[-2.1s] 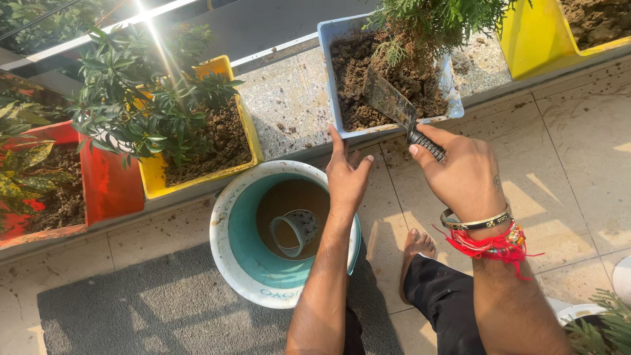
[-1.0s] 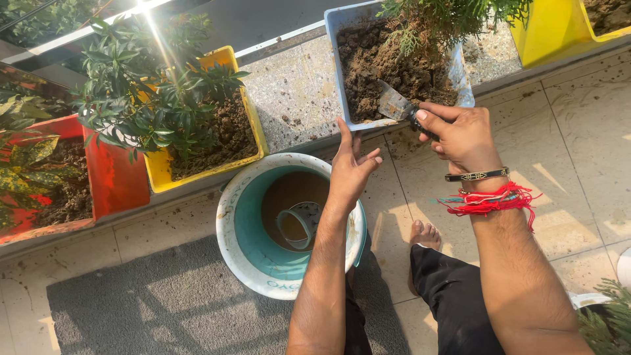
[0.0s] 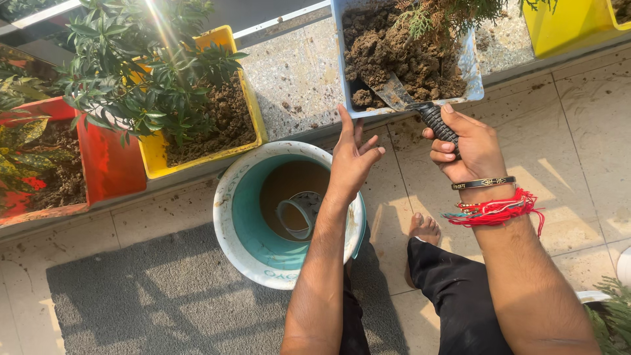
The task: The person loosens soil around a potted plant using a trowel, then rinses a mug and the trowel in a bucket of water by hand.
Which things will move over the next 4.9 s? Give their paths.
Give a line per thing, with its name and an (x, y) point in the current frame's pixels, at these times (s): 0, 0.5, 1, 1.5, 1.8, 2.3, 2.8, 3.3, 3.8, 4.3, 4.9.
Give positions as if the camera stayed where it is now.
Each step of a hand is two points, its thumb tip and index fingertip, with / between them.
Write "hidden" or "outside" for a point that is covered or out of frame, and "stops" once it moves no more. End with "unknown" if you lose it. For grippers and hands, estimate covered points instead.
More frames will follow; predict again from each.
metal trowel with black ribbed handle: (410, 104) (421, 103) (416, 109) (421, 111) (440, 108) (484, 96) (437, 115) (423, 126) (461, 125) (419, 95) (427, 100)
right hand: (449, 109)/(437, 116) (466, 112)/(448, 116) (410, 156)/(427, 128) (416, 155)/(431, 123) (449, 161)/(460, 143) (566, 68)/(568, 82) (494, 118)/(478, 115) (454, 164)/(438, 149) (454, 178)/(469, 145) (418, 130)/(430, 107) (418, 145)/(430, 119)

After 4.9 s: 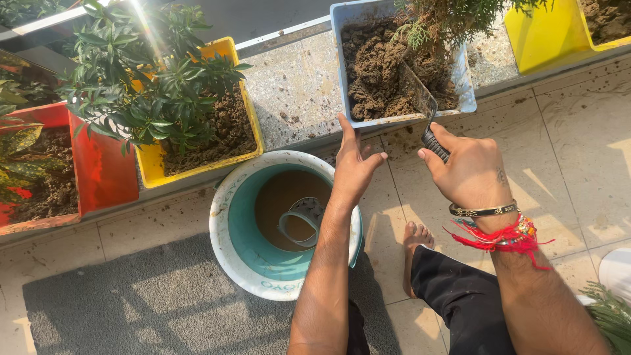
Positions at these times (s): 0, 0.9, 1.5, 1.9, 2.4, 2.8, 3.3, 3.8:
metal trowel with black ribbed handle: (430, 108) (458, 119) (456, 106) (407, 108) (450, 111) (406, 105) (432, 103) (425, 110)
right hand: (421, 152)/(432, 126) (447, 172)/(459, 142) (446, 159)/(458, 128) (407, 138)/(413, 115) (459, 143)/(463, 119) (423, 118)/(415, 106) (421, 150)/(435, 125) (414, 155)/(424, 128)

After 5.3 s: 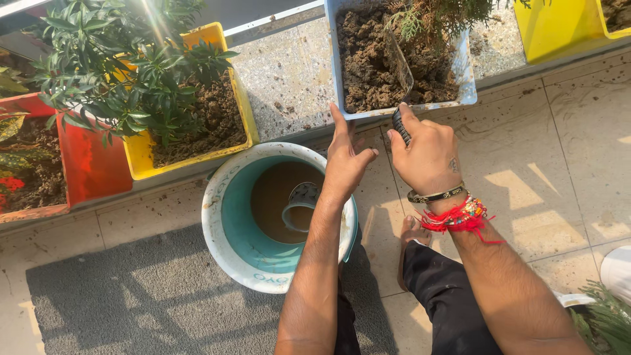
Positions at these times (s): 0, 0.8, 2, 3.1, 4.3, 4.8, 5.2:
metal trowel with black ribbed handle: (406, 84) (429, 114) (444, 97) (460, 79) (436, 117) (394, 99) (421, 88)
right hand: (390, 132)/(399, 103) (430, 177)/(435, 144) (451, 113)/(450, 100) (477, 94)/(469, 78) (438, 176)/(443, 142) (407, 121)/(404, 104) (429, 120)/(428, 95)

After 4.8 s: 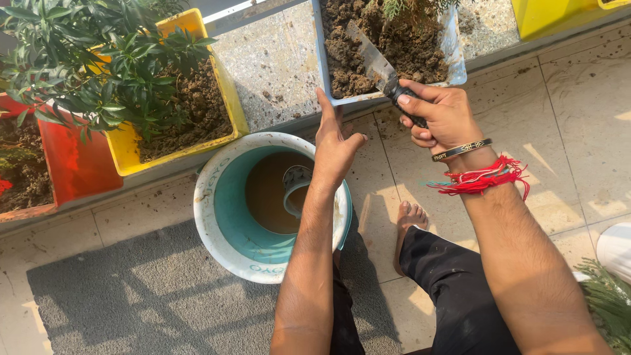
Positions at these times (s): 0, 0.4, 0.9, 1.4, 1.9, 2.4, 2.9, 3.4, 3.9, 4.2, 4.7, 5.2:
metal trowel with black ribbed handle: (387, 81) (414, 67) (402, 91) (407, 102) (379, 102) (393, 147) (415, 154) (385, 120) (383, 112) (377, 111) (390, 129) (426, 205)
left hand: (361, 139)/(314, 88) (360, 138)/(318, 88) (361, 139)/(317, 87) (360, 138)/(315, 90) (360, 139)/(317, 88) (353, 139)/(316, 87) (348, 142)/(315, 90) (349, 137)/(315, 88) (348, 139)/(314, 89) (351, 138)/(317, 88) (348, 140)/(317, 89) (342, 142)/(309, 90)
right hand: (402, 103)/(398, 86) (424, 100)/(422, 75) (392, 146)/(405, 116) (404, 156)/(403, 149) (381, 151)/(399, 120) (390, 196)/(411, 161) (400, 216)/(399, 204) (417, 142)/(392, 159) (403, 125)/(383, 143) (394, 128)/(378, 146) (412, 143)/(394, 160) (430, 236)/(420, 245)

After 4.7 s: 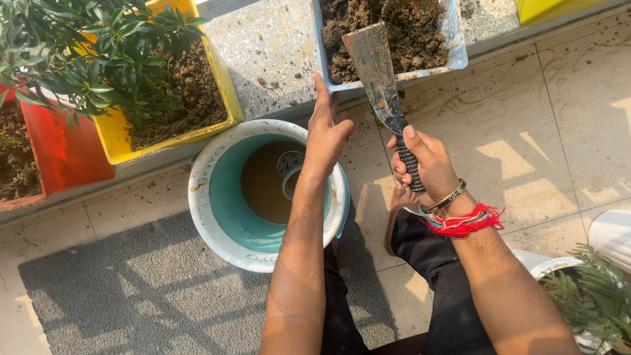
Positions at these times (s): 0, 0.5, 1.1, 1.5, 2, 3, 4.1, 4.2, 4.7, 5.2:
metal trowel with black ribbed handle: (389, 112) (425, 188) (438, 122) (412, 123) (397, 71) (383, 78) (357, 88) (358, 85) (364, 78) (365, 75)
right hand: (411, 126)/(394, 144) (429, 219)/(420, 228) (403, 174)/(420, 157) (390, 169)/(402, 163) (388, 118)/(399, 101) (373, 119)/(390, 103) (353, 146)/(359, 117) (352, 144)/(362, 117) (359, 137)/(366, 104) (358, 135)/(363, 104)

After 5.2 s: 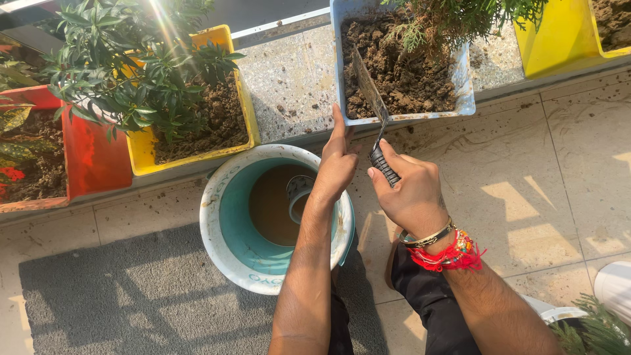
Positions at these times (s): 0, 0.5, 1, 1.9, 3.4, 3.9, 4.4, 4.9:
metal trowel with black ribbed handle: (383, 116) (426, 130) (429, 117) (415, 120) (417, 112) (404, 88) (397, 51) (395, 72)
right hand: (372, 170)/(379, 141) (436, 178)/(441, 164) (454, 127)/(474, 123) (412, 143)/(434, 152) (420, 131)/(439, 137) (402, 98)/(423, 103) (426, 18)/(437, 30) (412, 46)/(422, 60)

